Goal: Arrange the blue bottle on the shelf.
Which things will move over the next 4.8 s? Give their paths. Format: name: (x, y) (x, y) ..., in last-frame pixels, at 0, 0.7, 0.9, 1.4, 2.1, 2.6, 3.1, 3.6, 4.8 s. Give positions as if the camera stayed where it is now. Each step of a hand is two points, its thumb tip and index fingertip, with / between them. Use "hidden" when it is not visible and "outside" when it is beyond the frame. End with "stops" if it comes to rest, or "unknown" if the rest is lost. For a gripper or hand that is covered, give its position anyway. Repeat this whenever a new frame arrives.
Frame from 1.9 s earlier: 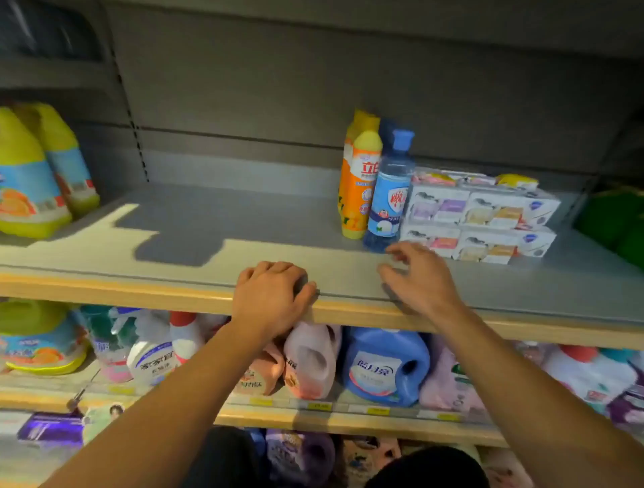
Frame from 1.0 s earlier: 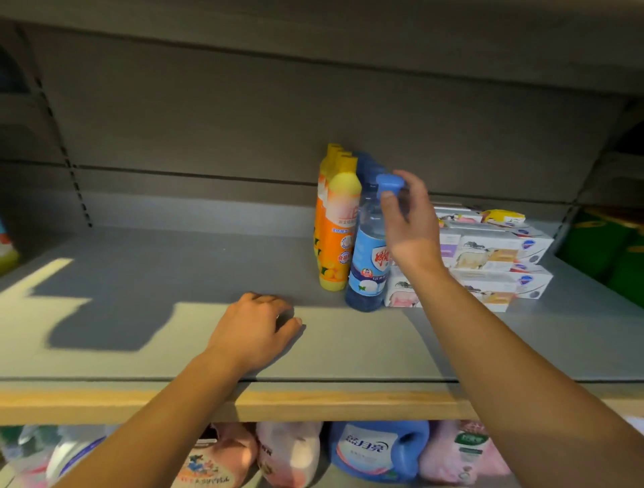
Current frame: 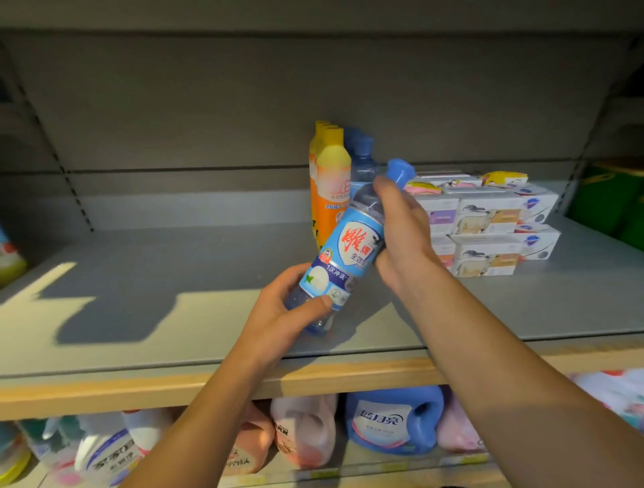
blue dish soap bottle: (348, 248) (329, 256) (335, 257) (321, 258) (292, 246) (232, 234) (234, 203) (234, 188) (236, 184)
left hand: (330, 301)/(328, 272) (304, 284)/(341, 298) (303, 277)/(340, 288) (307, 290)/(338, 297) (315, 296)/(305, 264) (251, 280)/(230, 253) (238, 241)/(228, 222) (240, 219)/(230, 204) (286, 221)/(292, 216)
right hand: (369, 182)/(366, 191) (349, 191)/(337, 193) (341, 194)/(347, 197) (335, 208)/(333, 206) (297, 215)/(286, 177) (279, 291)/(281, 268) (272, 289)/(276, 267) (257, 269)/(264, 252) (334, 186)/(331, 195)

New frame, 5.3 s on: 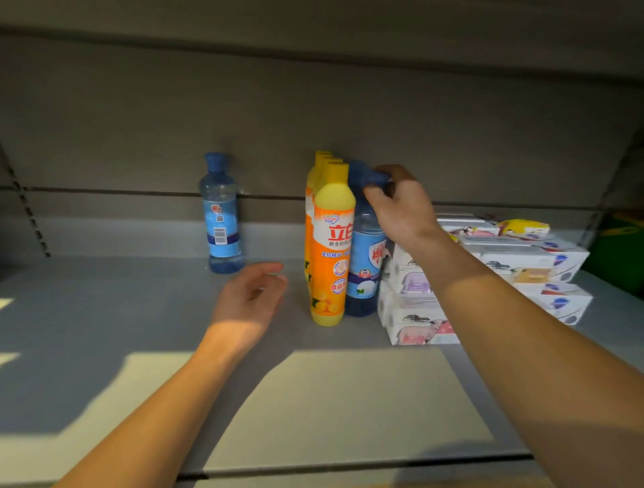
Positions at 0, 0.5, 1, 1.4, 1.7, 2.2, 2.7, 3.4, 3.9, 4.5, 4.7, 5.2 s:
blue dish soap bottle: (368, 248) (400, 245) (333, 256) (250, 275) (236, 276) (227, 264) (229, 287) (221, 279) (229, 279) (227, 324) (226, 295) (202, 274)
left hand: (280, 279)/(286, 270) (322, 304)/(323, 278) (327, 315)/(323, 287) (230, 309)/(260, 304) (221, 308)/(242, 308) (231, 317)/(214, 281) (210, 307)/(258, 319) (201, 316)/(245, 312) (195, 298)/(235, 307) (221, 315)/(245, 336) (237, 332)/(236, 308) (226, 314)/(206, 285)
right hand: (368, 184)/(371, 177) (429, 137)/(428, 127) (352, 164)/(361, 155) (267, 219)/(261, 201) (248, 227)/(242, 222) (234, 236)/(255, 213) (246, 239)/(248, 223) (249, 237)/(259, 208) (260, 234)/(264, 218) (240, 257)/(243, 270) (234, 247)/(249, 223) (198, 277)/(223, 206)

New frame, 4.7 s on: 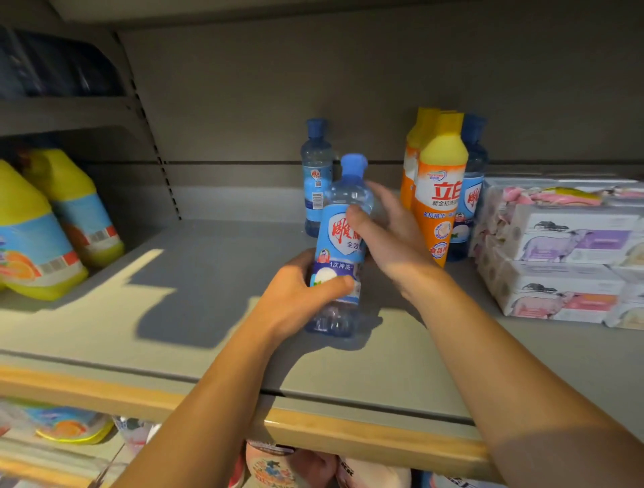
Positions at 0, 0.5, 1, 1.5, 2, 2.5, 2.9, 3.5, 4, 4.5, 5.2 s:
blue dish soap bottle: (341, 248) (320, 227) (292, 214) (304, 195) (310, 189) stops
blue dish soap bottle: (470, 190) (470, 190) (470, 190) (470, 190) (470, 190) (470, 190) (470, 190) (464, 196) (507, 154) (527, 203) (355, 225)
left hand: (352, 282)/(344, 263) (335, 268)/(317, 240) (305, 244)/(284, 226) (314, 226)/(296, 211) (318, 223)/(299, 208) (309, 240)/(298, 229) (347, 241)/(355, 236) (378, 264)/(379, 255) (383, 267)/(381, 258) (383, 258)/(394, 253) (340, 243)/(344, 244)
right hand: (345, 204)/(357, 182) (313, 231)/(338, 163) (328, 282)/(335, 259) (328, 281)/(334, 259) (327, 280)/(333, 259) (329, 283)/(335, 266) (440, 207)/(433, 208) (462, 136)/(470, 115) (546, 67)/(581, 26) (598, 74)/(637, 28) (369, 134)/(378, 126)

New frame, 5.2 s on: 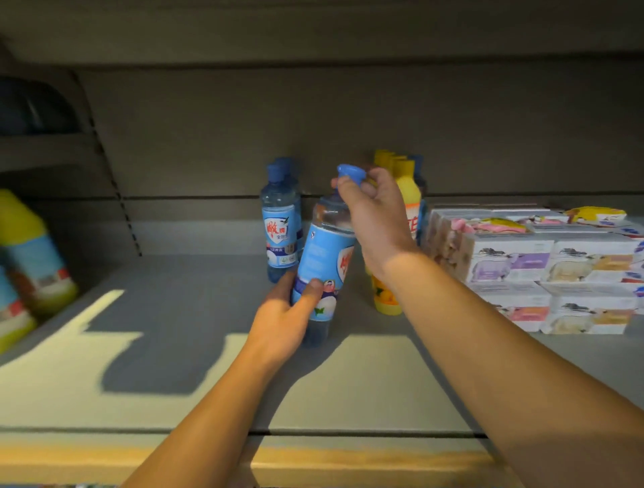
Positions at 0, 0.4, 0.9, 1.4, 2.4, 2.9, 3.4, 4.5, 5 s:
blue dish soap bottle: (328, 258) (325, 267) (326, 257) (321, 282) (324, 259) (321, 273) (318, 280) (306, 305) (293, 269)
left hand: (316, 276)/(319, 277) (312, 281)/(314, 285) (325, 306)/(315, 280) (318, 293)/(338, 311) (330, 305)/(321, 289) (312, 286)/(340, 296) (319, 308)/(324, 294) (314, 297)/(316, 305) (308, 302)/(296, 275)
right hand: (338, 179)/(344, 170) (340, 221)/(329, 214) (341, 225)/(347, 209) (333, 240)/(333, 224) (327, 234)/(344, 210) (337, 229)/(328, 227) (332, 235)/(328, 224) (315, 251)/(313, 262) (293, 256)/(307, 205)

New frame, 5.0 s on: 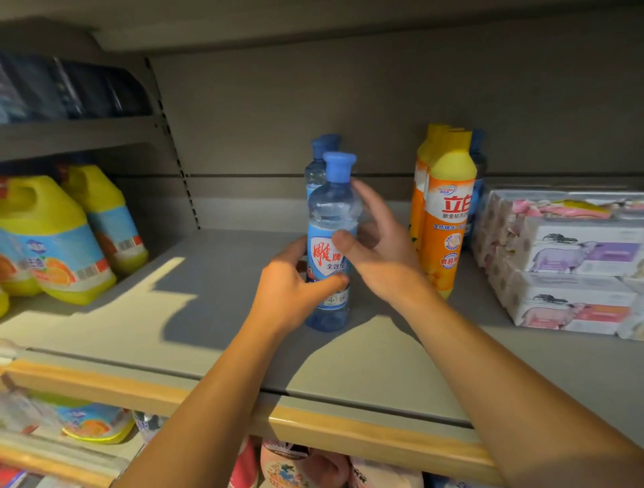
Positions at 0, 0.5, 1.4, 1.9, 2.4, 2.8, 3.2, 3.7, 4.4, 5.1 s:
blue dish soap bottle: (331, 244) (310, 221) (316, 213) stops
blue dish soap bottle: (478, 184) (478, 184) (478, 184) (478, 184) (476, 188) (477, 183) (496, 163) (535, 199) (370, 247) (368, 237)
left hand: (344, 278)/(334, 251) (325, 251)/(301, 227) (311, 241)/(306, 230) (356, 268)/(359, 258) (383, 295)/(379, 274) (385, 298)/(380, 273) (385, 297)/(383, 273) (382, 293)/(381, 286) (369, 288)/(368, 268) (367, 297)/(354, 261)
right hand: (331, 231)/(347, 179) (338, 292)/(352, 269) (341, 286)/(347, 270) (494, 207)/(485, 208) (463, 153)/(478, 140) (454, 141)/(471, 139) (516, 105)/(530, 95) (567, 86)/(579, 75) (391, 160)/(380, 171) (370, 197)/(388, 190)

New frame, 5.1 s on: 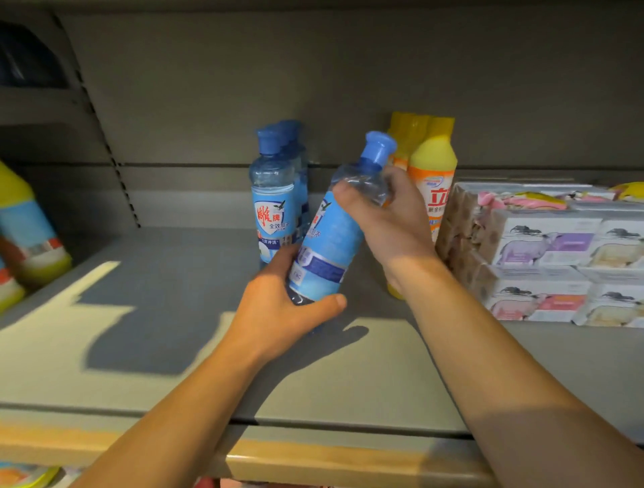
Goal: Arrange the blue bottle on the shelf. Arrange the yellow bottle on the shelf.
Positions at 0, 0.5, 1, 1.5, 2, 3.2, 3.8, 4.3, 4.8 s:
blue dish soap bottle: (336, 232) (316, 240) (331, 233) (322, 251) (329, 289) (280, 239) (258, 226) stops
left hand: (338, 301)/(321, 259) (300, 269)/(346, 279) (339, 298)/(325, 264) (313, 273)/(351, 288) (322, 269)/(345, 283) (304, 292)/(277, 258) (280, 270)/(249, 246) (282, 270)/(255, 244) (252, 270)/(237, 251)
right hand: (338, 187)/(356, 180) (336, 199)/(330, 172) (319, 204)/(353, 157) (342, 201)/(333, 189) (328, 223)/(323, 245) (299, 257)/(308, 220) (308, 303)/(316, 274) (310, 302)/(316, 276) (318, 305)/(317, 290)

